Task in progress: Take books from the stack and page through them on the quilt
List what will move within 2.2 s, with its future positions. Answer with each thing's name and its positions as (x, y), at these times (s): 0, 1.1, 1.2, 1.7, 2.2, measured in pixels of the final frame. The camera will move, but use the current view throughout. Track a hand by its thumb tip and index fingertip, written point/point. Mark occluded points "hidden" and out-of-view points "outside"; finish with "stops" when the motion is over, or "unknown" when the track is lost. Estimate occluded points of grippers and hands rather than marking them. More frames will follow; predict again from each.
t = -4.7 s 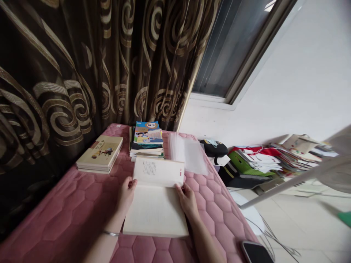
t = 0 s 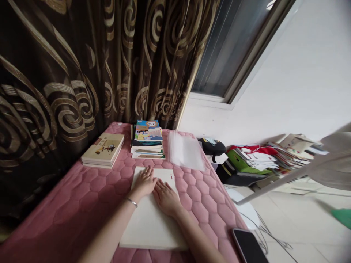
left hand: (155, 178)/(153, 170) (148, 173)/(146, 165) (160, 176)/(160, 167) (146, 177)/(145, 168) (146, 177)/(145, 168)
right hand: (154, 192)/(152, 182) (161, 176)/(166, 169) (163, 177)/(166, 169) (156, 175)/(160, 167) (162, 176)/(166, 169)

